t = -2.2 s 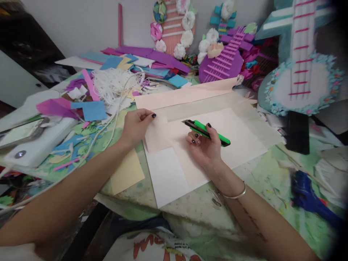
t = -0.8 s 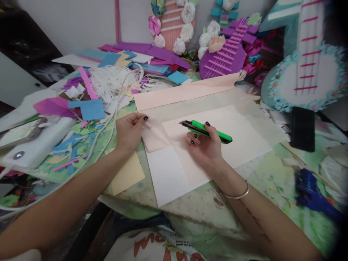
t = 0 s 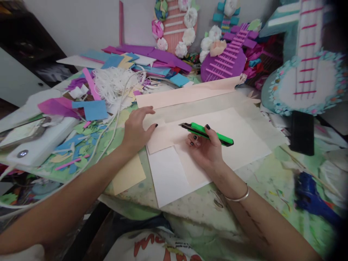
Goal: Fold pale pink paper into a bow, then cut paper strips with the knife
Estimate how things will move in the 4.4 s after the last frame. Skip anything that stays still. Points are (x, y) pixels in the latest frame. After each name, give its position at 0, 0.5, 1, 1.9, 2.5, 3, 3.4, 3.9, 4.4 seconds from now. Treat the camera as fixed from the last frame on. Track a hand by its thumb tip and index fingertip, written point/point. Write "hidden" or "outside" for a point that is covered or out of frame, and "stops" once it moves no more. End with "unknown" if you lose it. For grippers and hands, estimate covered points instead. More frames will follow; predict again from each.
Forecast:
green utility knife: (209, 134) (245, 131) (216, 182) (210, 191) (207, 182) (213, 179) (215, 162) (212, 159) (214, 171)
large pale pink paper sheet: (211, 121) (208, 125) (206, 126) (202, 126) (203, 127) (201, 125) (202, 123) (196, 121) (194, 123)
left hand: (157, 126)/(157, 116) (164, 163)/(175, 151) (153, 125)/(159, 115) (138, 99)/(133, 89) (143, 99)/(138, 92) (143, 100)/(139, 93) (145, 101)/(140, 93) (162, 131)/(160, 131) (160, 166)/(167, 162)
right hand: (206, 126)/(204, 133) (242, 120)/(229, 117) (207, 173)/(195, 160) (206, 180)/(190, 167) (207, 172)/(197, 166) (211, 168)/(202, 165) (214, 154)/(202, 150) (211, 153)/(199, 149) (210, 164)/(197, 161)

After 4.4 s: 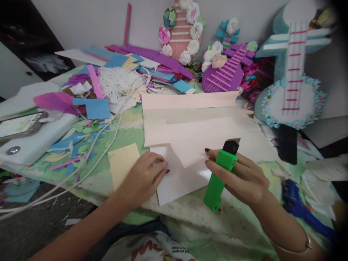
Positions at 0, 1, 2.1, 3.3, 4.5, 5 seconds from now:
green utility knife: (221, 176) (210, 185) (205, 191) (206, 210) (199, 162) (195, 164)
large pale pink paper sheet: (202, 130) (207, 133) (201, 133) (205, 138) (196, 130) (193, 128)
pale yellow paper piece: (124, 164) (124, 164) (124, 164) (121, 177) (180, 166) (177, 165)
left hand: (165, 169)/(171, 166) (159, 101)/(153, 99) (149, 89)/(145, 86) (101, 213)/(126, 200) (174, 194)/(174, 175) (171, 191)/(175, 173)
right hand: (215, 169)/(207, 166) (207, 179)/(200, 171) (207, 185)/(194, 176) (200, 200)/(194, 188) (194, 155)/(197, 151) (189, 157)/(193, 153)

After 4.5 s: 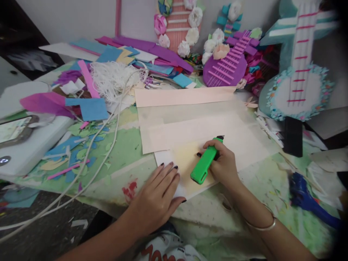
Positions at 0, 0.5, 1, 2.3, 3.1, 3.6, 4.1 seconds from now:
left hand: (183, 196)/(182, 176) (180, 193)/(182, 175) (179, 192)/(182, 176) (174, 189)/(184, 179) (175, 189)/(184, 177) unknown
right hand: (201, 154)/(203, 150) (196, 157)/(200, 152) (198, 159)/(201, 152) (197, 161)/(201, 153) (199, 161)/(201, 153) (199, 160)/(202, 152) (210, 164)/(202, 153)

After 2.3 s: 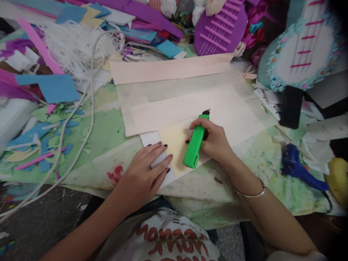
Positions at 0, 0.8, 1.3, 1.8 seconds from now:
large pale pink paper sheet: (188, 100) (192, 100) (195, 102) (195, 102)
right hand: (188, 140)/(192, 131) (190, 140)/(192, 131) (190, 138)/(192, 130) (202, 141)/(193, 131)

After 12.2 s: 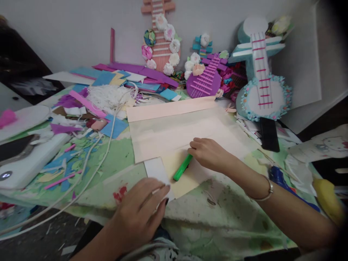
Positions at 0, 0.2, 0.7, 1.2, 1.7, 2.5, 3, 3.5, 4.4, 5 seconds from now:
green utility knife: (184, 166) (195, 154) (231, 145) (222, 147) (196, 158) (196, 157) (199, 173) (199, 173) stops
right hand: (197, 151)/(197, 157) (209, 147)/(205, 148) (221, 148)/(225, 152) (209, 149)/(211, 149) (198, 160)/(190, 151) (193, 159)/(190, 152) (191, 178)/(192, 170) (197, 177)/(191, 171) stops

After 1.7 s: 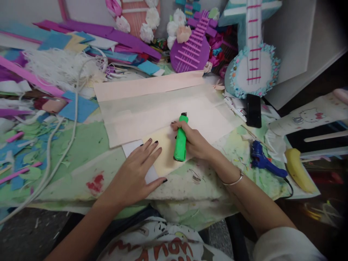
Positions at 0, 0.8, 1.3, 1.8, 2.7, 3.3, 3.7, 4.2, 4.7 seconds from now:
green utility knife: (181, 138) (181, 137) (184, 153) (184, 153) (186, 153) (187, 154) (187, 154) (187, 154) (229, 117)
left hand: (162, 175)/(163, 149) (161, 175)/(165, 152) (161, 176)/(162, 152) (159, 182)/(161, 152) (159, 180)/(162, 153) (159, 181)/(163, 153) (158, 181)/(163, 153) (157, 180)/(162, 153) (166, 166)/(168, 146)
right hand: (184, 140)/(174, 131) (178, 140)/(175, 132) (176, 159)/(176, 150) (182, 157)/(176, 152) (184, 155)/(177, 154) (183, 155)/(177, 154) (183, 155)/(177, 154) (183, 155)/(178, 155) (211, 114)/(200, 105)

